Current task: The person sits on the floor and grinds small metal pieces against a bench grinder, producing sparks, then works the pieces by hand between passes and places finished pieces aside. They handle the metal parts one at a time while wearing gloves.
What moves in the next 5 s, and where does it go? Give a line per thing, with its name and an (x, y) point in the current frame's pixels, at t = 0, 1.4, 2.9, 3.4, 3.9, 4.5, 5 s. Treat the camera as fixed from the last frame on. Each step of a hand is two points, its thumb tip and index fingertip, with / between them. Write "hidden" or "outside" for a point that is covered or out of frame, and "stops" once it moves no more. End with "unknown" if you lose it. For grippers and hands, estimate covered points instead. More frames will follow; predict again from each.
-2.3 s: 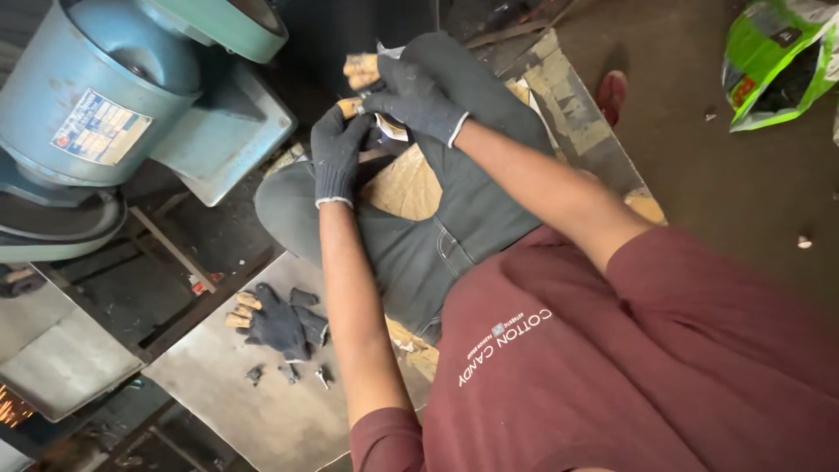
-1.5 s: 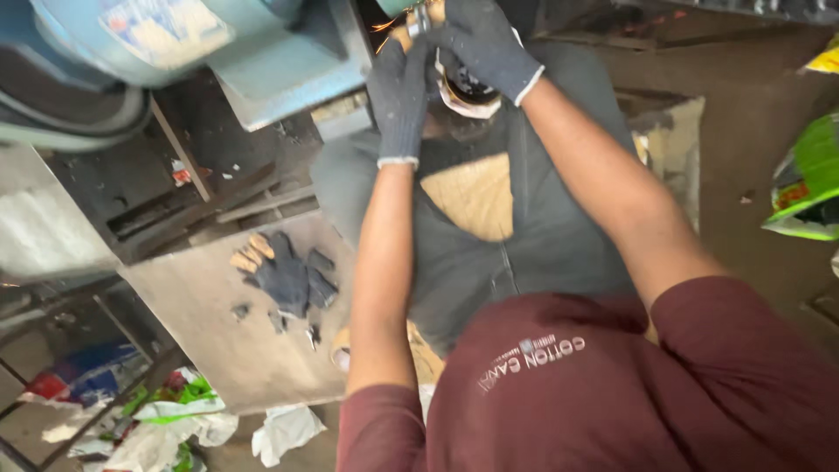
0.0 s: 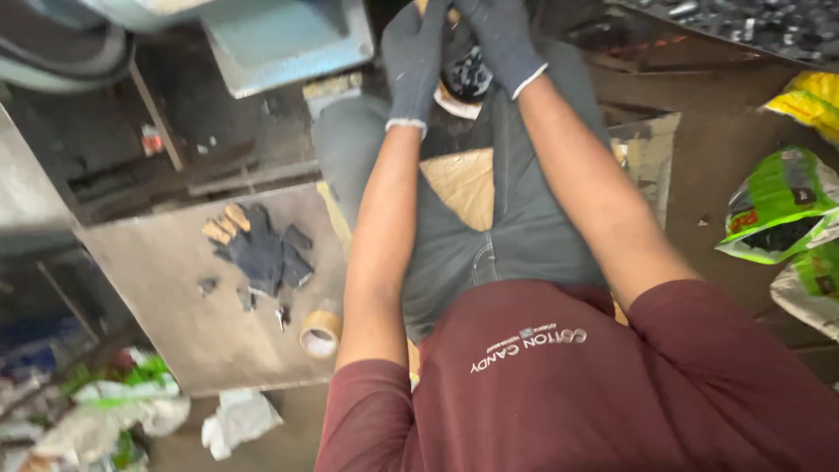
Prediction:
small metal piece: hidden hidden hidden hidden (559, 26) (476, 46) (439, 14)
left hand: (436, 13)/(431, 26) (428, 22)/(436, 17) (437, 20)/(433, 30) (470, 56)/(458, 53) (492, 65)/(493, 27) (466, 67)/(472, 59) (442, 32)/(433, 31)
right hand: outside (447, 33)/(463, 34) unknown

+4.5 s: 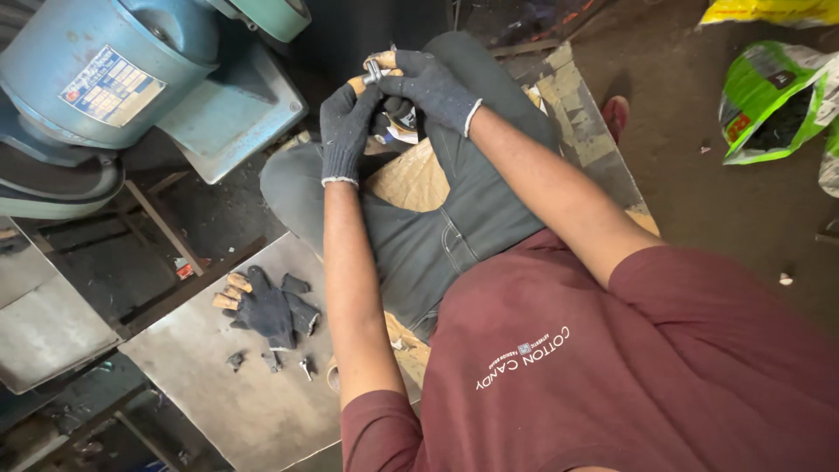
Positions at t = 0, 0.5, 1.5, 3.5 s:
small metal piece: (374, 72) (339, 63) (332, 64) hidden
left hand: (373, 91)/(379, 84) (346, 74)/(342, 78) (339, 78)/(347, 85) (335, 67)/(342, 70)
right hand: (383, 84)/(371, 70) (351, 74)/(348, 66) (341, 66)/(347, 68) (355, 68)/(365, 64)

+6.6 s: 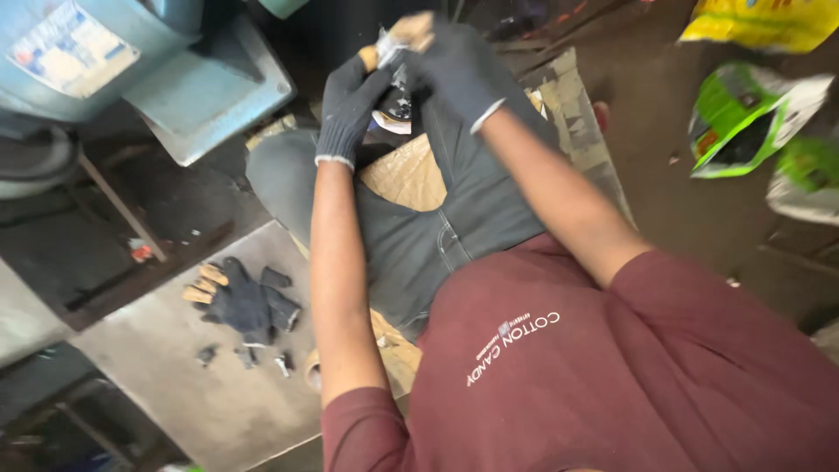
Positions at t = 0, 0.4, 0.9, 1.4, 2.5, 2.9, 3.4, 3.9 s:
small metal piece: (389, 49) (375, 57) (317, 40) (325, 43) (335, 41) (341, 40) hidden hidden
left hand: (382, 79)/(384, 61) (367, 80)/(373, 74) (330, 64)/(331, 79) (329, 59)/(329, 79) (321, 42)/(327, 49) (332, 56)/(328, 45) (325, 46)/(331, 58) (332, 48)/(333, 51)
right hand: (420, 34)/(423, 19) (384, 71)/(374, 46) (329, 51)/(322, 42) (336, 48)/(334, 48) (334, 32)/(338, 28) (339, 44)/(344, 36) (333, 25)/(333, 29) (349, 53)/(354, 64)

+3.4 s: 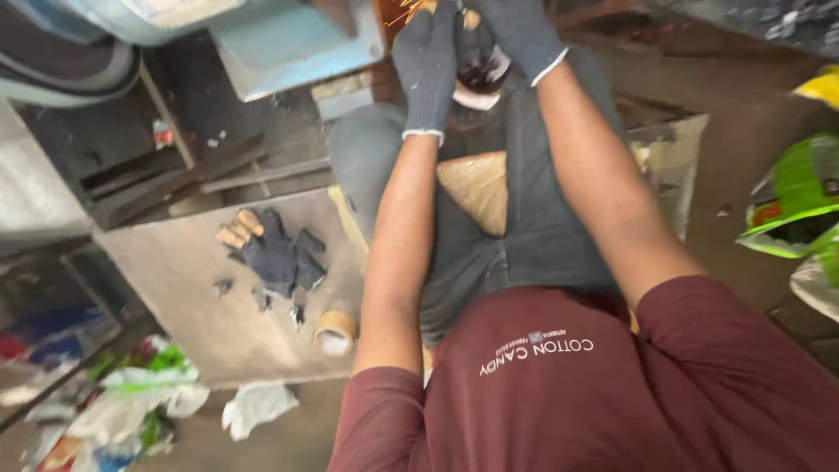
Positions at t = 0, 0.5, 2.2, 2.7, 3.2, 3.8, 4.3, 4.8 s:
small metal piece: hidden hidden hidden hidden outside (488, 43) (480, 40) (448, 23)
left hand: (439, 10)/(439, 22) (447, 19)/(445, 18) (492, 69)/(483, 60) (500, 70)/(496, 67) (502, 76)/(514, 55) (481, 70)/(488, 61) (472, 64)/(475, 56) (453, 42)/(443, 46)
right hand: outside (465, 32)/(464, 43) unknown

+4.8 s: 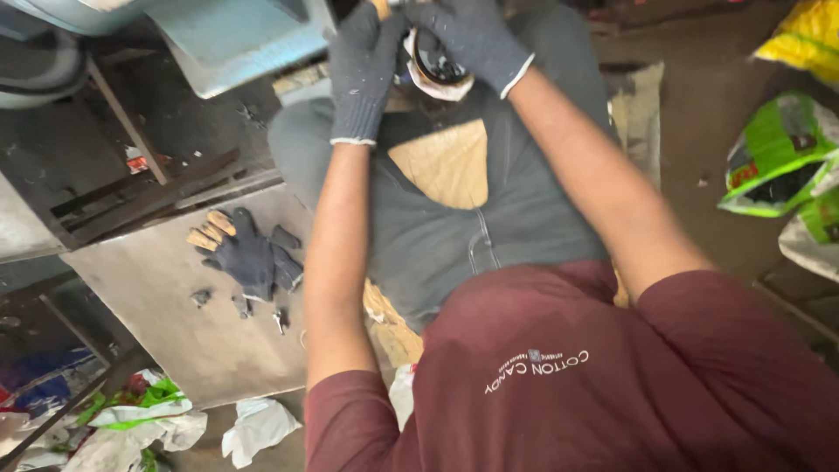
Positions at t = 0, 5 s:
left hand: (404, 19)/(395, 26) (451, 59)/(441, 56)

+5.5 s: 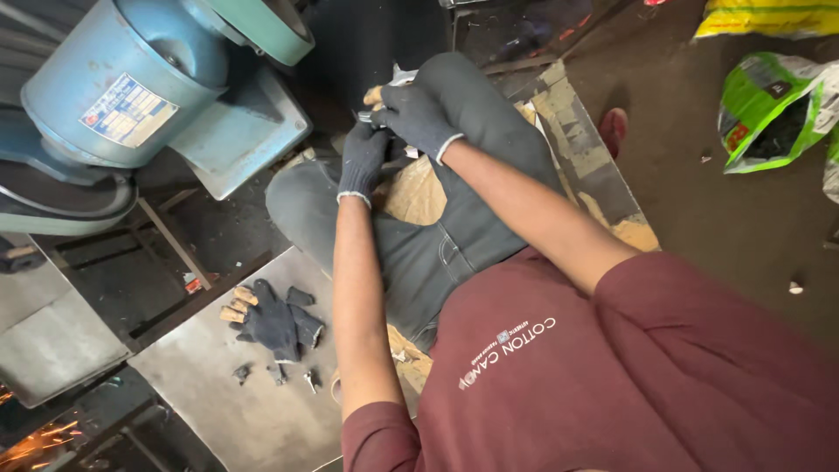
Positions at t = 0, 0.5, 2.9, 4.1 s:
small metal piece: (368, 117) (369, 101) (344, 96) (339, 89)
left hand: (386, 120)/(390, 110) (368, 111)/(373, 103) (341, 91)/(332, 83) (332, 96)/(329, 83)
right hand: (364, 112)/(363, 95) (377, 109)/(369, 90) (342, 88)/(341, 76) (349, 101)/(334, 83)

